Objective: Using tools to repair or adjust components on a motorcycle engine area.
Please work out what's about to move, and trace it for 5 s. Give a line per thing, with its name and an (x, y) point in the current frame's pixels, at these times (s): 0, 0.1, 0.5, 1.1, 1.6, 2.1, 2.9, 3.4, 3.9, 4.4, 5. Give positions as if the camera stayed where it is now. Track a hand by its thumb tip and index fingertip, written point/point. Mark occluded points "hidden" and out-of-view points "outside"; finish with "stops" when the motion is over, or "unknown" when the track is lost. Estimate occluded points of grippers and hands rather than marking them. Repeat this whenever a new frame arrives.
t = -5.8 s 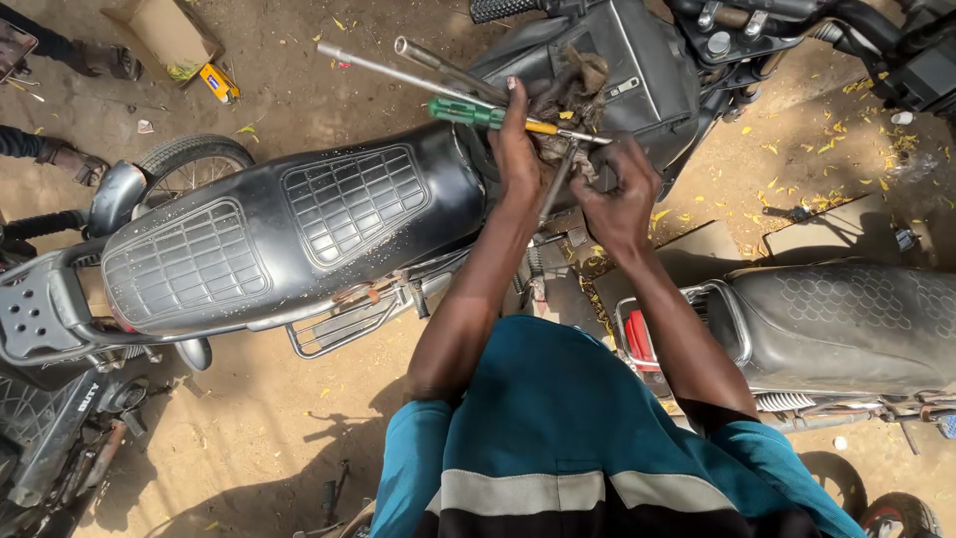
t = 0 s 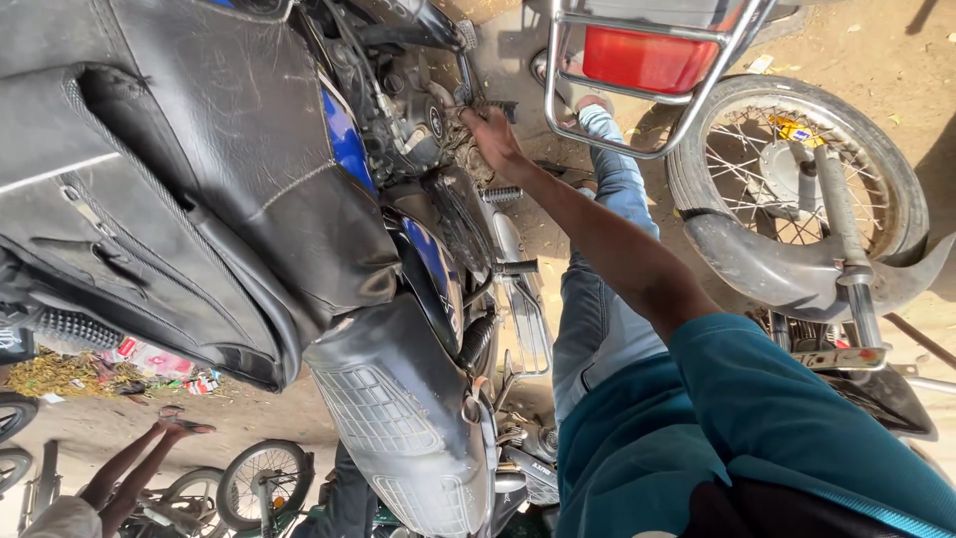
dirty brown rag: (469, 149) (466, 148) (488, 156) (435, 126) (421, 122) (444, 144) (457, 134) (437, 115) (419, 115) (414, 113) (458, 140)
green-handled screwdriver: hidden hidden (453, 321) (440, 256) (463, 314) (458, 309) (469, 319) (468, 318) (467, 322) (461, 317) (458, 310)
long T-handle socket wrench: hidden outside (416, 283) (394, 207) (434, 280) (431, 271) (444, 284) (439, 281) (437, 287) (431, 284) (428, 278)
short T-handle socket wrench: hidden hidden (465, 338) (446, 255) (469, 323) (464, 320) (479, 330) (477, 332) (477, 333) (473, 329) (469, 321)
right hand: (466, 108)/(461, 113) (463, 112)/(465, 128) (482, 128)/(470, 124) (449, 144)/(445, 113) (411, 136)/(403, 115) (443, 160)/(439, 156) (454, 143)/(445, 135) (432, 134)/(430, 114) (425, 137)/(412, 109) (414, 130)/(406, 129) (419, 149)/(410, 127)

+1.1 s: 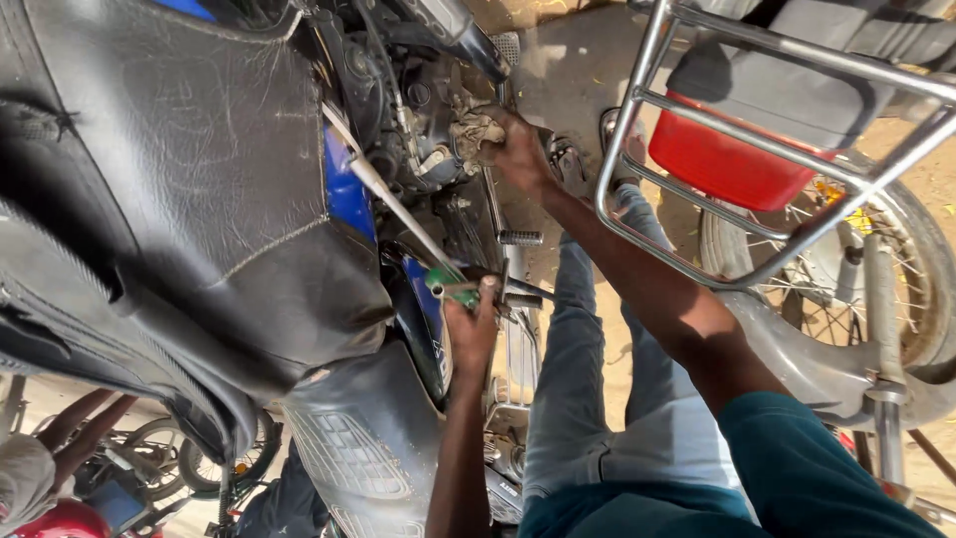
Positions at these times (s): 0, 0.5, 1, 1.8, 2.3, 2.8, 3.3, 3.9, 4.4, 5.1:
dirty brown rag: (472, 129) (456, 118) (479, 146) (495, 132) (476, 111) (455, 107) (449, 101) (495, 140) (488, 120) (475, 117)
green-handled screwdriver: (456, 288) (471, 347) (468, 343) (478, 358) (476, 353) (475, 357) (469, 350) (467, 350) (471, 356) (470, 343)
long T-handle socket wrench: (411, 224) (446, 302) (443, 295) (456, 312) (451, 305) (447, 311) (441, 306) (439, 307) (441, 309) (439, 297)
short T-handle socket wrench: (463, 288) (477, 359) (473, 357) (488, 373) (485, 371) (484, 372) (480, 365) (477, 365) (482, 373) (480, 359)
left hand: (492, 283)/(487, 289) (504, 339)/(508, 339) (503, 343)/(507, 343) (517, 356)/(522, 350) (512, 353)/(517, 349) (512, 353)/(517, 347) (507, 350)/(510, 345) (507, 346)/(508, 346) (510, 353)/(518, 353) (505, 344)/(508, 345)
right hand: (486, 152)/(486, 114) (443, 134)/(437, 108) (475, 165)/(471, 159) (490, 143)/(481, 130) (467, 132)/(467, 108) (458, 134)/(448, 100) (446, 121)/(437, 117) (448, 144)/(443, 116) (481, 130)/(472, 111) (484, 157)/(480, 121)

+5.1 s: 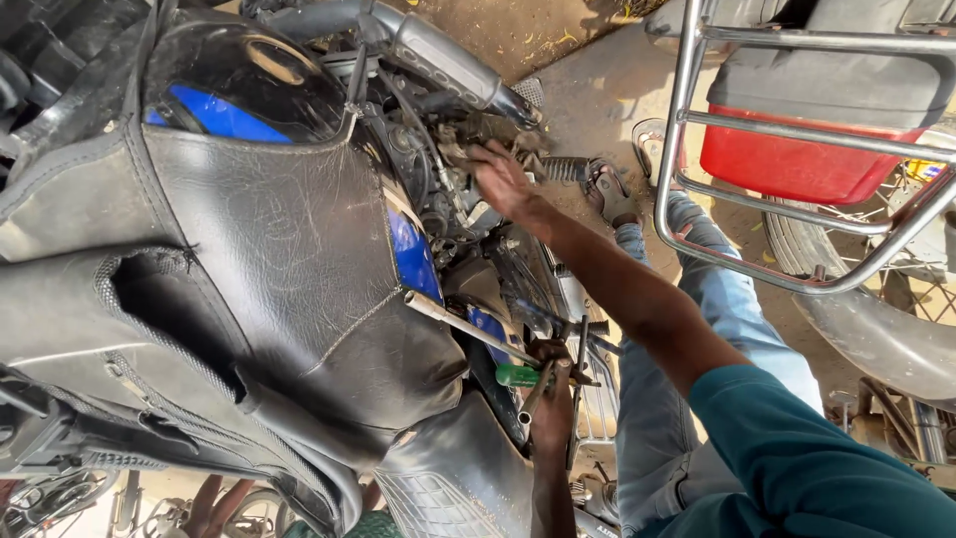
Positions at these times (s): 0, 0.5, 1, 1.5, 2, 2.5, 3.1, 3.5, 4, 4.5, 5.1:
dirty brown rag: (481, 149) (480, 144) (483, 152) (481, 143) (483, 125) (476, 134) (500, 145) (475, 137) (468, 160) (499, 135) (476, 161)
green-handled screwdriver: (523, 377) (521, 381) (515, 388) (522, 379) (524, 379) (523, 375) (532, 389) (540, 382) (528, 395) stops
long T-handle socket wrench: (481, 335) (482, 341) (475, 350) (482, 341) (486, 341) (484, 337) (494, 350) (505, 340) (488, 357) stops
short T-handle socket wrench: (536, 392) (537, 396) (529, 401) (536, 397) (543, 394) (539, 391) (551, 405) (560, 398) (546, 413) stops
left hand: (559, 371)/(562, 371) (552, 375)/(554, 364) (551, 373)/(555, 361) (555, 375)/(557, 370) (542, 383)/(542, 380) (555, 382)/(553, 379) (572, 372)/(568, 373) (568, 374)/(566, 375) (576, 370)/(578, 367) (570, 378)/(558, 369) (570, 375)/(560, 371)
right hand: (498, 186)/(487, 152) (488, 149)/(474, 139) (504, 164)/(489, 150) (482, 161)/(462, 134) (467, 147)/(460, 121) (478, 162)/(476, 156) (495, 168)/(500, 138) (466, 167)/(463, 140) (496, 162)/(478, 137) (504, 146)/(512, 124) (487, 179)/(470, 161)

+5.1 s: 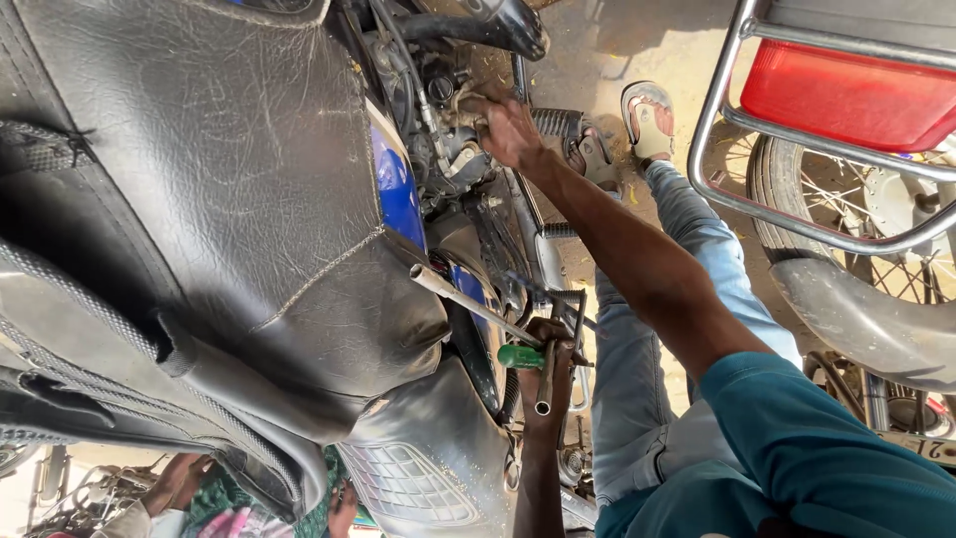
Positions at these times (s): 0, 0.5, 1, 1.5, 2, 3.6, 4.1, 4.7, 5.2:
dirty brown rag: (475, 105) (476, 99) (482, 91) (546, 143) (612, 317) hidden hidden hidden hidden
green-handled screwdriver: (524, 357) (519, 360) (534, 371) (526, 397) (488, 390) (601, 243) (619, 242) (619, 256) (621, 246)
long T-handle socket wrench: (485, 312) (479, 315) (494, 326) (474, 346) (420, 337) (551, 139) (580, 143) (599, 172) (566, 155)
short T-handle socket wrench: (547, 377) (540, 380) (558, 395) (549, 415) hidden (626, 230) (652, 231) (660, 236) (603, 223)
left hand: (570, 342)/(560, 337) (564, 348)/(553, 340) (579, 352)/(565, 351) (571, 378)/(560, 374) (535, 380)/(520, 366) (661, 248)/(647, 263) (688, 249)/(674, 258) (694, 261)/(689, 262) (704, 250)/(619, 208)
right hand: (486, 127)/(467, 104) (484, 128)/(477, 103) (493, 107)/(485, 86) (566, 99)/(527, 120) (628, 260)/(597, 284) unknown

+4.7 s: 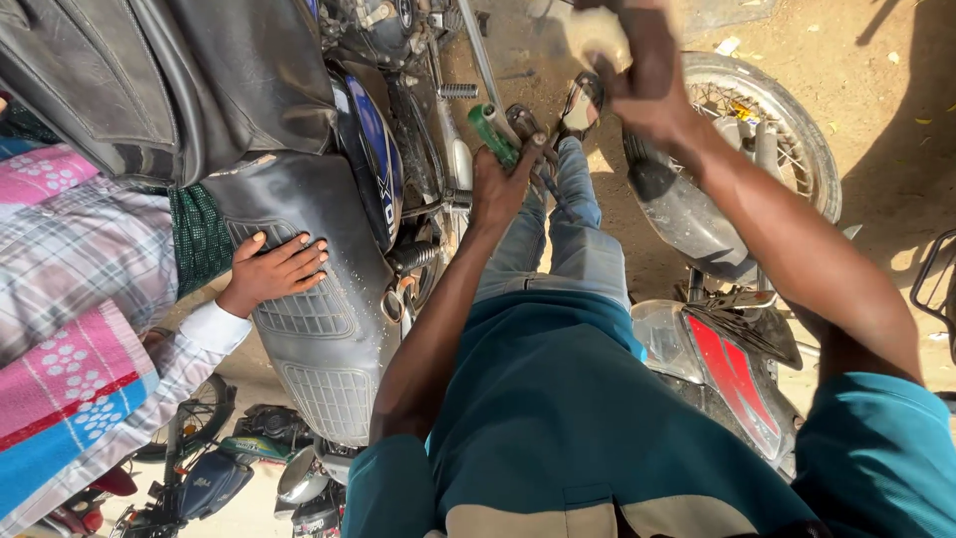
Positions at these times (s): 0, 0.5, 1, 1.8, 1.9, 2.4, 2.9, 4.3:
green-handled screwdriver: (496, 138) (497, 129) (516, 76) outside outside outside (479, 34) (708, 30)
long T-handle socket wrench: (484, 67) (462, 48) (500, 24) outside outside outside outside outside
short T-handle socket wrench: (523, 126) (485, 107) (523, 71) outside outside (740, 18) outside hidden
left hand: (541, 142)/(545, 155) (539, 121)/(506, 115) (572, 99)/(581, 107) outside outside outside (501, 79)/(508, 102) (666, 102)/(647, 66)
right hand: (590, 57)/(586, 33) (551, 189)/(564, 129) (583, 146)/(583, 108) (668, 92)/(690, 42) (688, 73)/(711, 17) (774, 101)/(764, 78) outside (686, 25)/outside

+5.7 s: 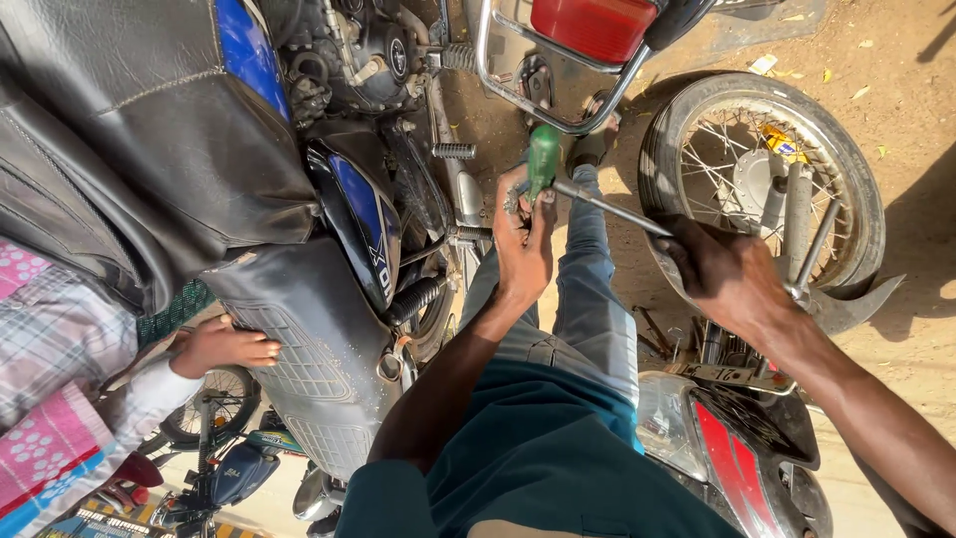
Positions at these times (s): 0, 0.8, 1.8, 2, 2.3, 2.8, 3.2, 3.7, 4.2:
green-handled screwdriver: (541, 164) (513, 153) (489, 185) (487, 186) (468, 178) (441, 177) (456, 176) (458, 179) (435, 199)
long T-handle socket wrench: (642, 223) (609, 217) (577, 217) (571, 219) (570, 224) (586, 196) (578, 201) (519, 169) (476, 156)
left hand: (547, 192)/(544, 173) (512, 171)/(502, 148) (494, 160)/(504, 168) (501, 165)/(510, 173) (482, 154)/(490, 165) (448, 145)/(442, 163) (468, 150)/(472, 165) (473, 171)/(449, 165) (450, 193)/(431, 185)
right hand: (670, 239)/(659, 221) (629, 247)/(621, 238) (592, 242)/(589, 235) (584, 240)/(581, 233) (589, 266)/(590, 237) (694, 219)/(657, 221) (664, 223)/(638, 239) (573, 191)/(577, 217) (530, 169)/(531, 171)

